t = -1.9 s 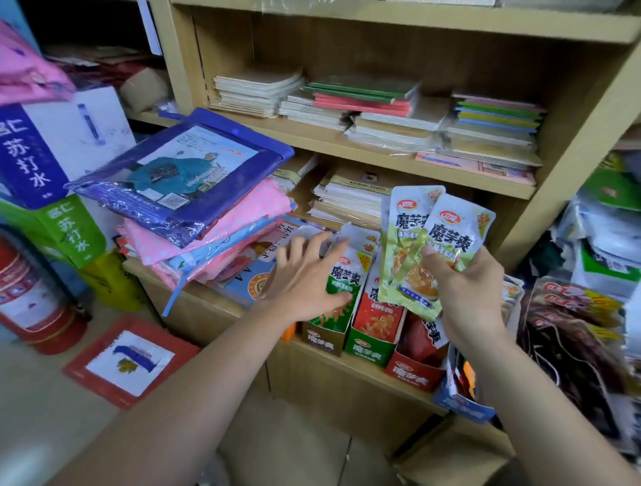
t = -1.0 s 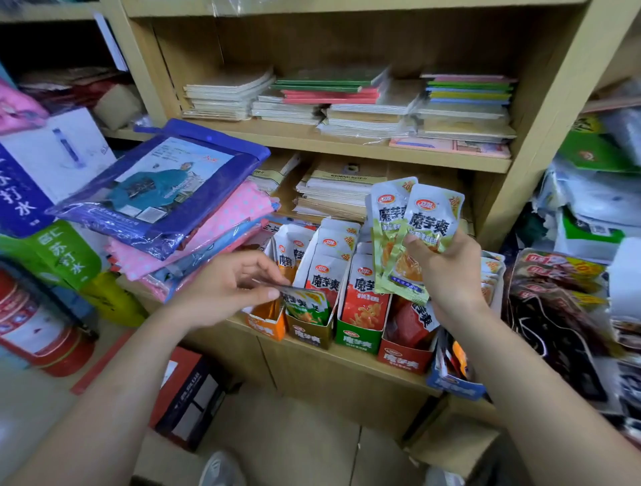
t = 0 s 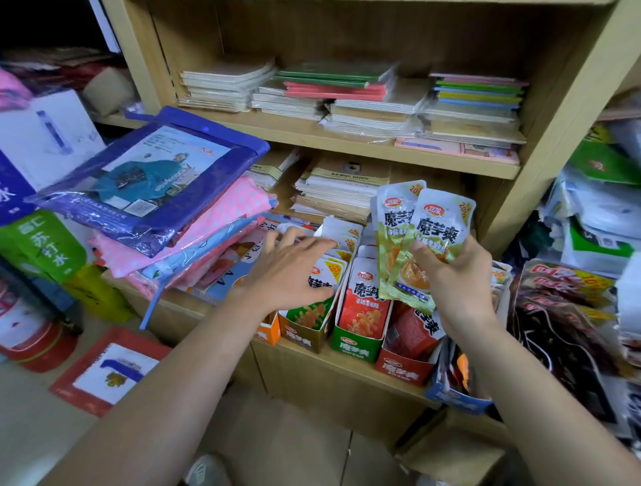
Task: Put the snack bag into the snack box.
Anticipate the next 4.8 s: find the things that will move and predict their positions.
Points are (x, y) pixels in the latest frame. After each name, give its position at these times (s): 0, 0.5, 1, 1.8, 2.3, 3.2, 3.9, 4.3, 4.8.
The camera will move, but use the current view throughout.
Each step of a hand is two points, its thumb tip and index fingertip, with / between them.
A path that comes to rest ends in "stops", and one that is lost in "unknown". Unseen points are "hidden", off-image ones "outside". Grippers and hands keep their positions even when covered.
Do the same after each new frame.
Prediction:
bunch of olive-yellow snack bags: (419, 243) (425, 244) (426, 246) (398, 255) (349, 309) (283, 284) (278, 310) stops
bunch of green snack bags: (316, 301) (306, 306) (293, 287) (299, 295) (285, 288) (181, 295) (185, 295) (189, 310) (251, 333)
single red snack bag: hidden hidden hidden hidden (299, 248) (209, 250) (218, 249) (232, 263) (306, 299)
pair of red snack bags: hidden hidden hidden hidden hidden (233, 286) (244, 287) (254, 300) (310, 334)
brown cardboard snack box: (301, 335) (301, 335) (298, 331) (300, 350) (290, 360) (290, 360) (290, 360) (292, 342) hidden
left hand: (338, 285)/(337, 239) (319, 296)/(311, 282) (288, 268)/(279, 264) (291, 263)/(279, 270) (263, 250)/(253, 259) (150, 258)/(118, 265) (154, 254)/(118, 261) (161, 265)/(124, 273) (240, 284)/(210, 284)
right hand: (414, 237)/(419, 228) (415, 236)/(428, 237) (414, 236)/(428, 253) (391, 248)/(402, 247) (358, 294)/(370, 287) (300, 272)/(300, 249) (312, 293)/(322, 240) (311, 342)/(302, 303) (313, 330)/(304, 289)

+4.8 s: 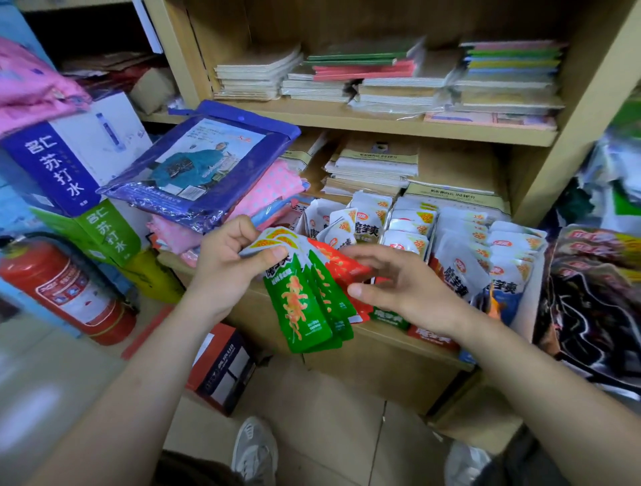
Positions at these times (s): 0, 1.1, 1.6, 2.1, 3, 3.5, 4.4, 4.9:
bunch of green snack bags: (298, 293) (352, 258) (366, 236) (372, 235) (351, 259) (353, 264) (353, 277) (363, 255)
single red snack bag: (346, 263) (389, 224) (392, 201) (402, 198) (440, 207) (456, 290) (450, 306) hidden
pair of red snack bags: (351, 293) hidden hidden (411, 219) (394, 237) (397, 243) (477, 225) (447, 277)
left hand: (288, 251)/(262, 251) (332, 228)/(323, 227) (340, 210)/(334, 210) (339, 207)/(335, 202) (328, 228)/(328, 220) (332, 232)/(328, 224) (338, 238)/(337, 227) (331, 229)/(330, 215)
right hand: (352, 291)/(343, 256) (366, 296)/(385, 250) (391, 256)/(401, 237) (447, 279)/(442, 246) (488, 217)/(494, 218) (451, 263)/(468, 241) (499, 222)/(510, 235) (455, 273)/(471, 240)

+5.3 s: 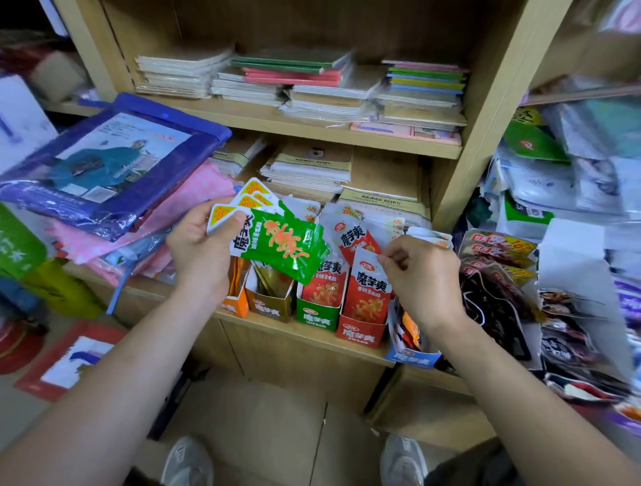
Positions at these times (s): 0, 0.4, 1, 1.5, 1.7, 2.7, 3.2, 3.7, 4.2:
bunch of green snack bags: (276, 236) (292, 254) (295, 260) (296, 271) (293, 263) (245, 245) (244, 244) (247, 246) (246, 234)
pair of red snack bags: (367, 281) (359, 294) (365, 268) (364, 291) (354, 301) stops
bunch of red snack bags: (325, 281) (325, 281) (325, 281) (325, 281) (325, 281) (325, 281) (303, 278) (293, 292) (292, 252)
left hand: (242, 216)/(238, 204) (265, 220)/(263, 205) (277, 226)/(271, 216) (276, 238)/(265, 226) (271, 231)/(266, 220) (226, 204)/(214, 193) (226, 205)/(214, 193) (234, 208)/(223, 197) (221, 196)/(207, 188)
right hand: (384, 256)/(384, 261) (359, 274)/(340, 234) (388, 230)/(390, 229) (368, 276)/(353, 236) (358, 265)/(338, 231) (323, 272)/(332, 231) (331, 279)/(334, 252) (337, 309)/(339, 285) (336, 246)/(367, 260)

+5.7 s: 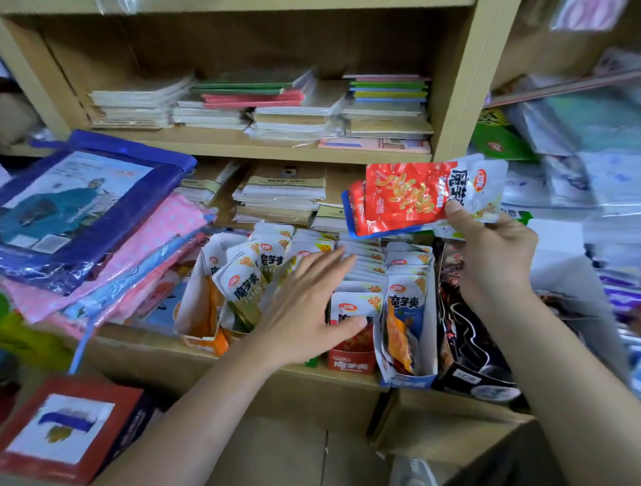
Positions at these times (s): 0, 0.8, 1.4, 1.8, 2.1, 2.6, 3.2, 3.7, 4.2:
pair of red snack bags: (354, 321) (354, 343) stops
bunch of red snack bags: (421, 195) (422, 208) (408, 216) (400, 217) (400, 216) (397, 215) (347, 205) (285, 219) (297, 218)
blue snack bag: (386, 229) (375, 243) (372, 250) (372, 249) (369, 248) (367, 248) (326, 240) (284, 256) (301, 253)
orange snack bag: hidden hidden hidden hidden hidden (350, 313) (231, 252) (137, 274) (182, 292)
left hand: (365, 313)/(359, 251) (348, 365)/(348, 352) (351, 366)/(342, 352) (351, 356)/(344, 337) (341, 318)/(342, 326) (343, 308)/(350, 298) (187, 244)/(178, 241) (101, 265)/(93, 262) (181, 266)/(164, 243)
right hand: (447, 203)/(456, 215) (437, 215)/(441, 214) (431, 218)/(434, 214) (426, 220)/(430, 216) (426, 219)/(431, 216) (423, 217)/(427, 215) (385, 209)/(386, 213) (341, 219)/(343, 214) (354, 216)/(355, 211)

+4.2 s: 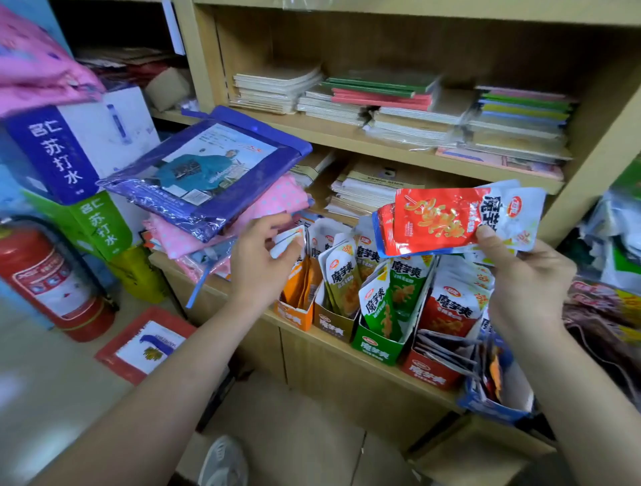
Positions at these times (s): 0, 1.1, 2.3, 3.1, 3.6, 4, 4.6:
bunch of red snack bags: (453, 218) (464, 265) (473, 310) (481, 305) (476, 299) (460, 323) (460, 323)
blue snack bag: (416, 253) (476, 319) (596, 257) (618, 277) (632, 300) (639, 319) outside
orange and red snack bag pair: (494, 374) (494, 374) (494, 374) (494, 374) (494, 374) (494, 374) (486, 344)
left hand: (300, 240)/(289, 216) (452, 279)/(431, 240) (453, 322)/(437, 314) (479, 301)/(461, 305) (490, 309)/(477, 266) (501, 434)/(512, 374) (494, 337)/(485, 289)
right hand: (483, 229)/(488, 224) (509, 262)/(511, 253) outside outside outside outside outside

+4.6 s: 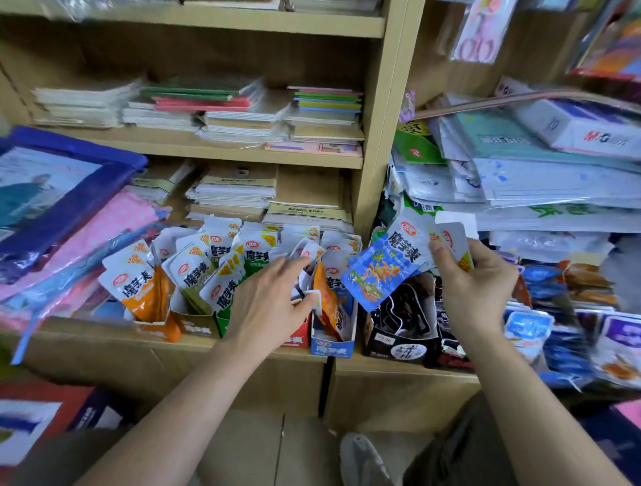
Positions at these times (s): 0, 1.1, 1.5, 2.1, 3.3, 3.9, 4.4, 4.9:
blue snack bag: (389, 261) (377, 245) (330, 324) (354, 259) (327, 316) stops
orange and red snack bag pair: (327, 299) (301, 241) (254, 244) (238, 248) (241, 248) (221, 232) (151, 239) (159, 251)
single green snack bag: (454, 246) (435, 243) (362, 289) (404, 230) (335, 280) (353, 255) (260, 235) (234, 261)
left hand: (318, 291)/(307, 255) (268, 239)/(266, 267) (210, 239)/(215, 260) (193, 245)/(198, 265) (197, 244)/(201, 264) (173, 235)/(182, 247) (92, 243)/(103, 258) (100, 247)/(110, 258)
right hand: (437, 239)/(436, 242) (424, 235)/(421, 237) (353, 283)/(359, 291) (396, 230)/(409, 256) (321, 332)/(327, 288) (377, 256)/(374, 250) (296, 222)/(289, 229) (226, 246)/(224, 223)

